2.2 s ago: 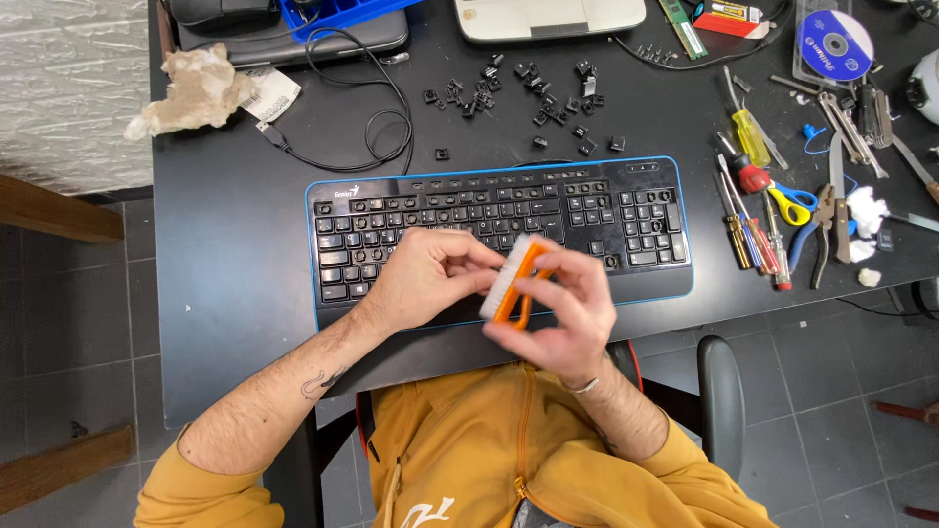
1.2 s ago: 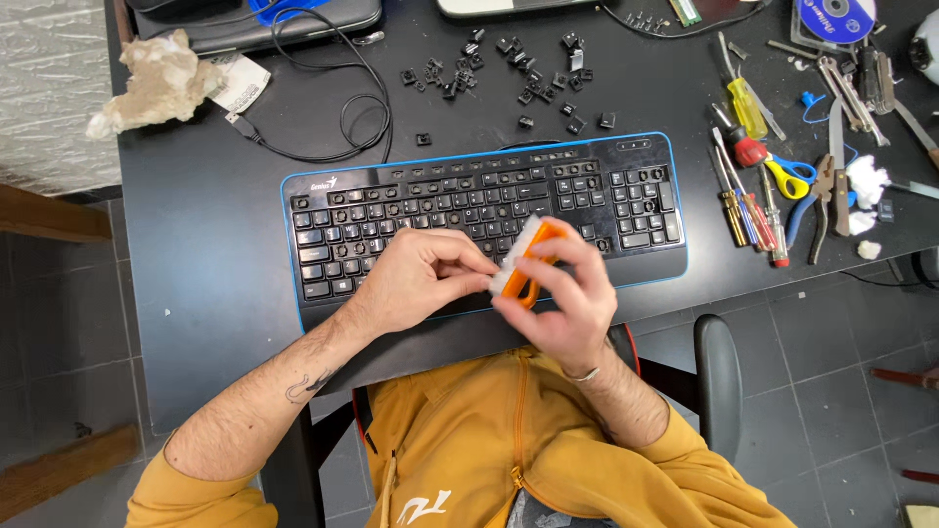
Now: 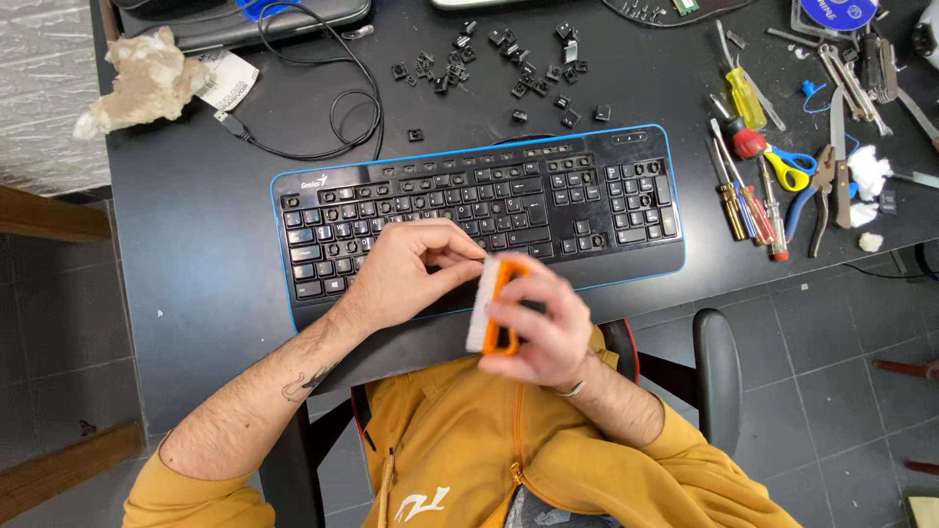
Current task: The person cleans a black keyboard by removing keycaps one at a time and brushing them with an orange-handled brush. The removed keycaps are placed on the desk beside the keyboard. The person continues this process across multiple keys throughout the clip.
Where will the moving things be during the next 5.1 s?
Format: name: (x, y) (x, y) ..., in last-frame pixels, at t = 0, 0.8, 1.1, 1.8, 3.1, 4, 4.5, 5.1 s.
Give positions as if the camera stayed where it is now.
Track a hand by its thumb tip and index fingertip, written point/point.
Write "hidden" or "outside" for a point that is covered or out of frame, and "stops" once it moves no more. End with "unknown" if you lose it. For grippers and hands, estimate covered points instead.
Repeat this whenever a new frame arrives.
orange brush with white bristles: (497, 305) (520, 273) (522, 258) (533, 248) (494, 286) (519, 263) stops
left hand: (480, 267)/(487, 255) (483, 267)/(489, 257) (485, 285)/(491, 272) (473, 257)/(481, 232) (484, 276)/(484, 256) (469, 254)/(479, 233) (477, 267)/(483, 250) (468, 255)/(477, 236)
right hand: (473, 363)/(485, 314) (499, 318)/(520, 265) (490, 293)/(513, 257) (515, 279)/(532, 250) (470, 335)/(498, 303) (502, 298)/(526, 284) stops

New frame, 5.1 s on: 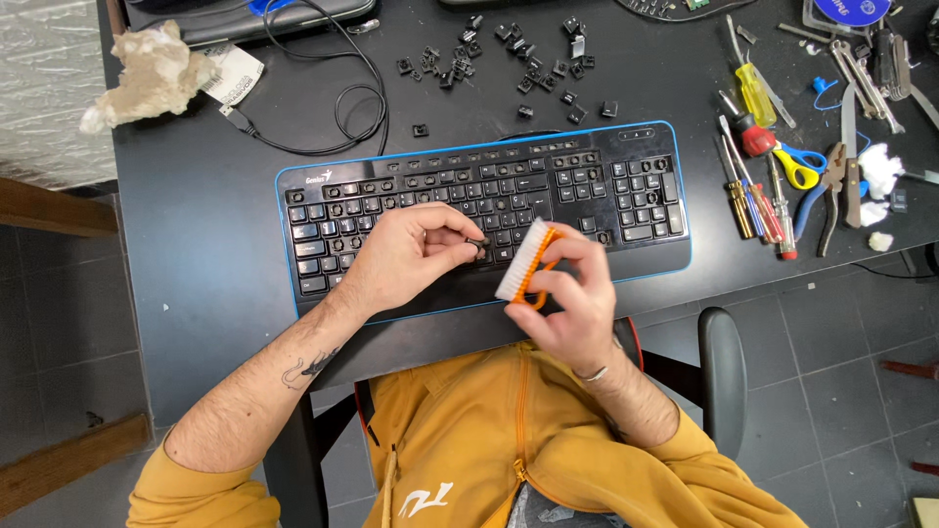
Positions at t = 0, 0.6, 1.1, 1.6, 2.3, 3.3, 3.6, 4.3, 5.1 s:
orange brush with white bristles: (530, 264) (504, 272) (505, 261) (546, 233) (628, 240) stops
small black keycap: (478, 243) (485, 266) (460, 224) (458, 220) (461, 235) stops
left hand: (473, 252)/(482, 232) (487, 275)/(491, 260) (456, 229)/(462, 209) (447, 225)/(460, 209) (460, 236)/(467, 225) (457, 229)/(461, 231) (458, 231)/(458, 227) (458, 232)/(461, 230) (461, 233)/(462, 238)
right hand: (506, 302)/(530, 285) (475, 316)/(503, 300) (481, 300)/(504, 290) (521, 258)/(544, 263) (600, 251)/(618, 262) stops

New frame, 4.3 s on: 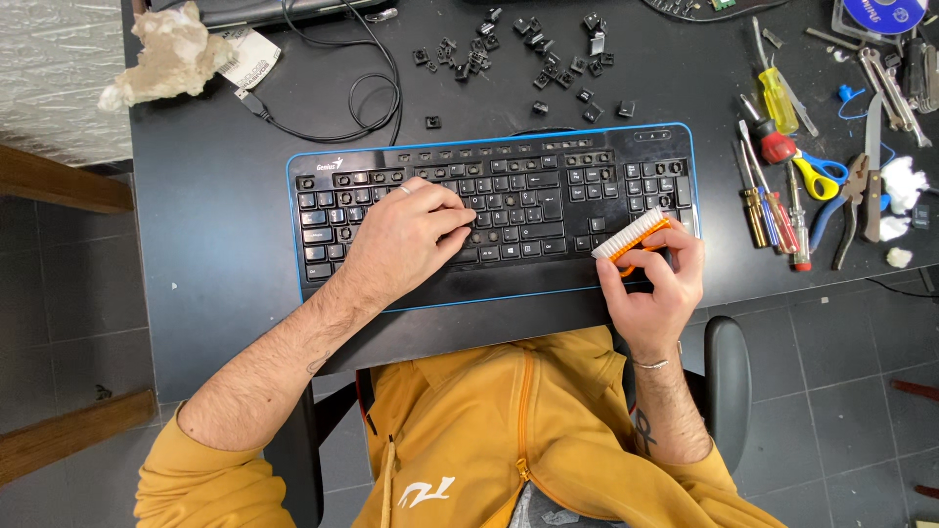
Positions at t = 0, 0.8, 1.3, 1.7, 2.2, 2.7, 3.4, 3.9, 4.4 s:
orange brush with white bristles: (634, 241) (634, 240) (633, 240) (631, 239) (631, 239) (633, 241) (645, 262) (647, 261) (640, 255)
small black keycap: (591, 113) (591, 113) (591, 113) (591, 113) (591, 113) (591, 113) (591, 113) (568, 132) (533, 160)
left hand: (466, 224)/(469, 222) (469, 225)/(470, 230) (471, 221)/(472, 226) (474, 223)/(483, 201) (468, 223)/(472, 216) (474, 259)/(493, 228) (582, 112)/(606, 93) (596, 111)/(591, 109) (525, 175)/(543, 149)
right hand: (602, 251)/(623, 262) (602, 250)/(621, 262) (603, 249)/(623, 261) (601, 249)/(620, 260) (601, 252)/(621, 263) (600, 252)/(620, 264) (611, 283)/(631, 287) (615, 283)/(636, 289) (624, 268)/(639, 278)

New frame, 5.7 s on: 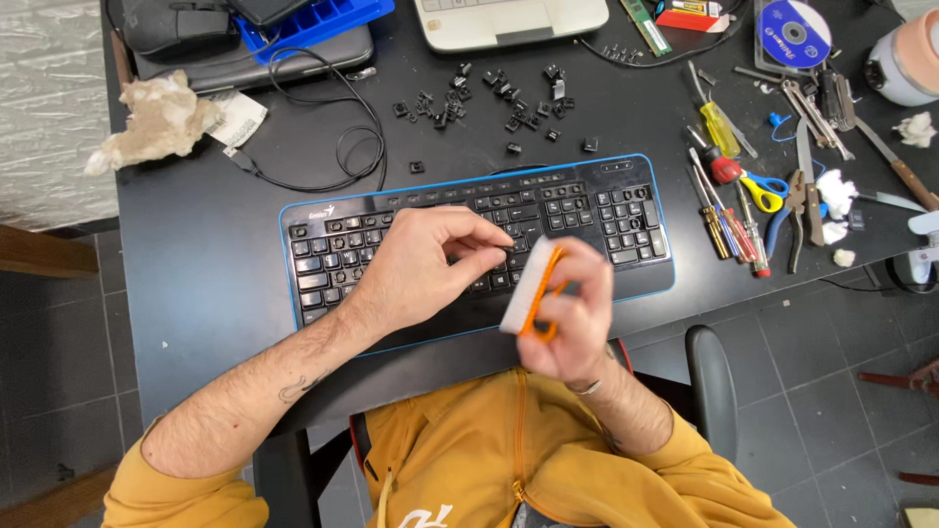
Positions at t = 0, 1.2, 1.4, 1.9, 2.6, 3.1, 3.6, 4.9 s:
orange brush with white bristles: (534, 289) (538, 306) (564, 252) (578, 257) (539, 274) (550, 268) (553, 302) (556, 258)
small black keycap: (506, 251) (520, 275) (521, 275) (499, 244) (518, 284) (517, 264) (513, 255) (497, 244)
left hand: (499, 253)/(513, 241) (519, 283)/(527, 261) (517, 279)/(522, 266) (494, 250)/(507, 235) (516, 288)/(528, 275) (509, 266)/(522, 257) (503, 255)/(518, 248) (493, 246)/(503, 231)
right hand: (514, 332)/(538, 312) (518, 357)/(544, 330) (548, 282)/(568, 278) (570, 292)/(586, 281) (531, 306)/(545, 297) (541, 298)/(555, 293) (547, 356)/(558, 325) (538, 284)/(561, 285)

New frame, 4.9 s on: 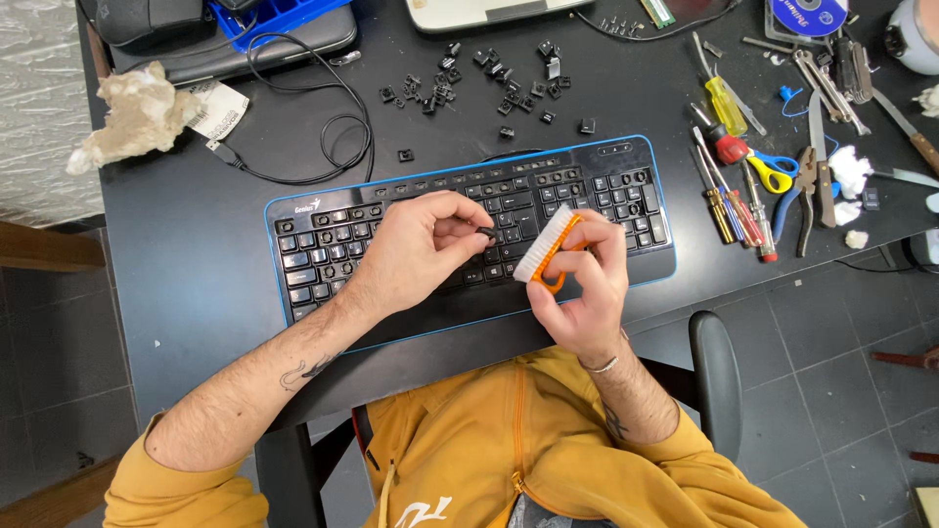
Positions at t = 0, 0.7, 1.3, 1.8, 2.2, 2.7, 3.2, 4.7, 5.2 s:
orange brush with white bristles: (549, 248) (539, 253) (525, 257) (542, 280) (534, 295) (527, 267) (538, 256) (536, 280) (563, 393)
small black keycap: (487, 235) (499, 246) (500, 264) (500, 249) (505, 263) (504, 268) (495, 247) (497, 255) (492, 248)
left hand: (482, 237)/(492, 221) (494, 255)/(504, 235) (498, 270)/(513, 259) (493, 256)/(509, 240) (501, 271)/(513, 254) (501, 278)/(504, 247) (491, 256)/(504, 240) (491, 261)/(509, 221) (484, 255)/(505, 240)
right hand: (529, 275)/(554, 276) (521, 285)/(544, 283) (505, 278)/(531, 278) (550, 325)/(555, 300) (543, 344)/(545, 311) (515, 293)/(535, 289) (529, 287)/(547, 283) (559, 327)/(547, 300) (588, 477)/(555, 383)

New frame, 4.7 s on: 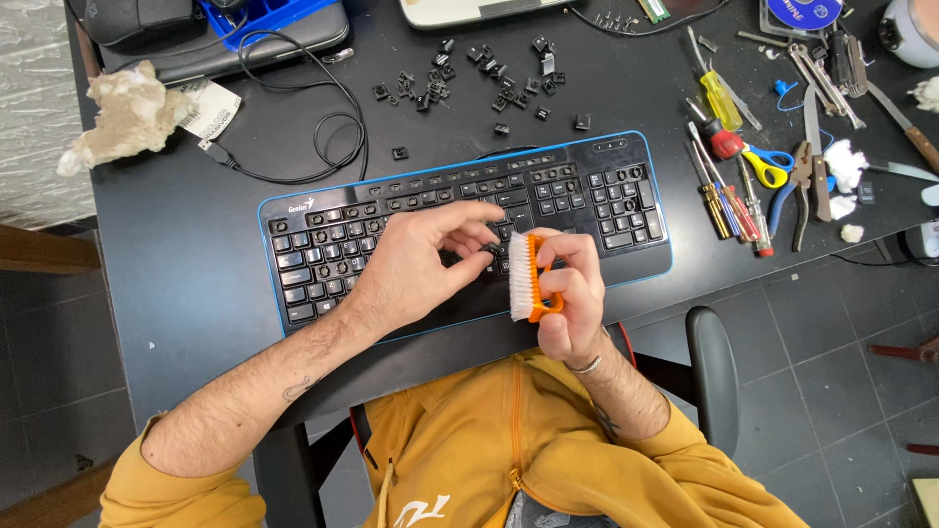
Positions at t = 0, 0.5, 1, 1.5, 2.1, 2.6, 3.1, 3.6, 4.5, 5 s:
orange brush with white bristles: (531, 276) (559, 389) (565, 441) (554, 434) (560, 309) (557, 307) (556, 303) (555, 303) (550, 305) (548, 301)
small black keycap: (491, 251) (487, 245) (498, 220) (427, 202) (406, 219) (407, 223) (406, 222) (405, 218) (402, 216) hidden
left hand: (486, 257)/(503, 217) (480, 251)/(499, 236) (496, 231)/(502, 217) (427, 215)/(427, 194) (408, 232)/(404, 207) (412, 235)/(404, 212) (414, 235)/(406, 212) (403, 229)/(404, 216) (407, 221)/(404, 216) (405, 144)/(395, 135)
right hand: (554, 322)/(543, 296) (585, 472)/(551, 378) (603, 428)/(576, 471) (615, 456)/(577, 452) (556, 348)/(592, 262) (552, 341)/(585, 261) (554, 334)/(579, 259) (553, 333)/(576, 261) (544, 335)/(580, 256) (543, 329)/(557, 269)

